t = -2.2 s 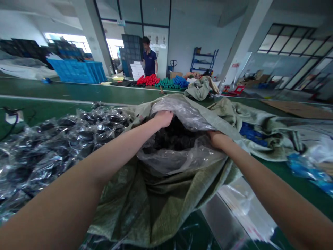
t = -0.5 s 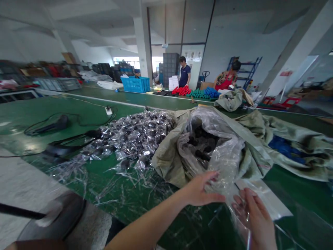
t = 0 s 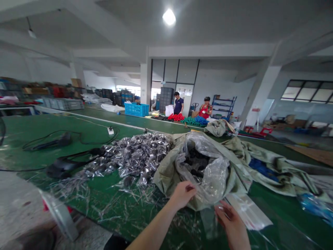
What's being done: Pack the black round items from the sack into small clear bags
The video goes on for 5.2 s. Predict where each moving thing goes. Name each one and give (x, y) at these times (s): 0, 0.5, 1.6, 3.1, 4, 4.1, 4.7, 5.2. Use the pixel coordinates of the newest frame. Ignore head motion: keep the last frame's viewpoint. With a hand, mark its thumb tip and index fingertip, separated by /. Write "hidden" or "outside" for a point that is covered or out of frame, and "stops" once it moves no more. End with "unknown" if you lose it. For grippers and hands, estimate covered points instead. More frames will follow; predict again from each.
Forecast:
black round item: hidden hidden (192, 176) hidden hidden hidden hidden (186, 193)
small clear bag: (210, 219) (219, 213) (245, 237) (188, 200) (187, 195) (185, 199) (183, 194) (176, 188)
left hand: (196, 192)/(194, 192) (187, 195)/(188, 195) (193, 179)/(189, 176) (186, 196)/(181, 192) (181, 193)/(180, 197) (179, 192)/(177, 195) (176, 190)/(175, 197) (171, 179)/(169, 183)
right hand: (217, 205)/(220, 201) (228, 204)/(233, 203) (254, 228)/(256, 231) (194, 197)/(193, 199) (192, 194)/(195, 192) (191, 194)/(194, 191) (189, 190)/(190, 187) (186, 194)/(184, 189)

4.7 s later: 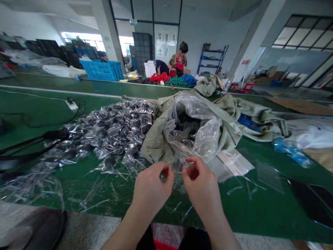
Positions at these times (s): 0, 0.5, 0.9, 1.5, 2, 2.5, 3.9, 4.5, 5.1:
black round item: hidden (180, 163) (189, 160) (186, 162) (181, 162) (180, 160) (179, 156) (174, 152) (180, 155)
small clear bag: (178, 174) (168, 163) (174, 164) (179, 166) (180, 166) (178, 165) (179, 160) (176, 157) (178, 159)
left hand: (168, 170)/(168, 179) (161, 155)/(159, 159) (168, 156)/(166, 159) (177, 158)/(177, 161) (177, 160)/(177, 164) (172, 158)/(173, 164) (181, 162)/(178, 156) (176, 157)/(172, 151) (173, 157)/(174, 157)
right hand: (185, 168)/(186, 164) (180, 164)/(177, 159) (189, 162)/(191, 156) (187, 167)/(192, 163) (182, 169)/(186, 164) (180, 167)/(183, 157) (189, 156)/(184, 152) (181, 155)/(181, 155) (179, 157)/(183, 152)

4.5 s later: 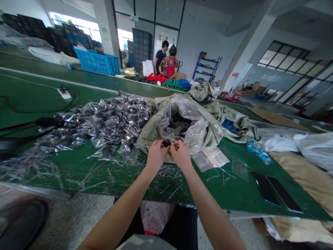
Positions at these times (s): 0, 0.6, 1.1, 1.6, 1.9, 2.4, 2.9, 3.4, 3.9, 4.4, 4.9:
black round item: (167, 143) (171, 146) (172, 146) (172, 149) (171, 150) (171, 152) (173, 149) (172, 145) (173, 144) (173, 145) (171, 150)
small clear bag: (168, 147) (170, 149) (171, 149) (171, 151) (170, 152) (170, 154) (171, 151) (171, 149) (172, 148) (173, 149) (173, 144)
left hand: (168, 147)/(166, 142) (165, 148)/(166, 147) (168, 150)/(168, 151) (167, 150)/(166, 151) (169, 147)/(165, 149) (168, 148)/(165, 149) (166, 150)/(165, 154) (167, 146)/(165, 151) (168, 148)/(168, 153) (169, 146)/(170, 152) (168, 139)/(167, 143)
right hand: (172, 145)/(172, 146) (171, 147)/(175, 144) (173, 147)/(175, 145) (172, 149)/(174, 146) (170, 154)/(171, 148) (171, 156)/(171, 149) (171, 150)/(173, 145) (172, 145)/(174, 144) (174, 141)/(177, 142) (173, 144)/(175, 144) (178, 134)/(177, 138)

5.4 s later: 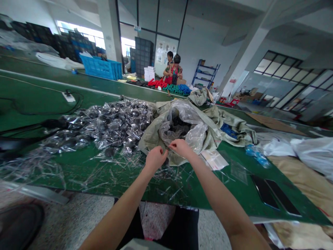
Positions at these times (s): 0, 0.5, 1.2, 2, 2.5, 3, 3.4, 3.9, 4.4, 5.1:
black round item: (170, 157) (167, 163) (168, 161) (169, 162) (168, 162) (167, 163) (168, 163) (172, 157) (175, 154) (174, 148)
small clear bag: (168, 153) (168, 158) (168, 157) (170, 159) (169, 159) (168, 160) (168, 160) (173, 152) (175, 149) (174, 142)
left hand: (166, 150)/(163, 153) (166, 146)/(166, 148) (163, 144)/(161, 149) (173, 151)/(172, 152) (167, 147)/(168, 147) (171, 151)/(172, 151) (169, 151)/(171, 151) (142, 136)/(141, 138) (170, 151)/(169, 150) (168, 140)/(167, 142)
right hand: (169, 146)/(169, 149) (171, 157)/(173, 157) (176, 152)/(175, 152) (175, 153)/(173, 152) (174, 153)/(172, 153) (173, 153)/(171, 152) (173, 153)/(170, 152) (180, 148)/(178, 149) (184, 141)/(183, 142) (183, 139)/(182, 140)

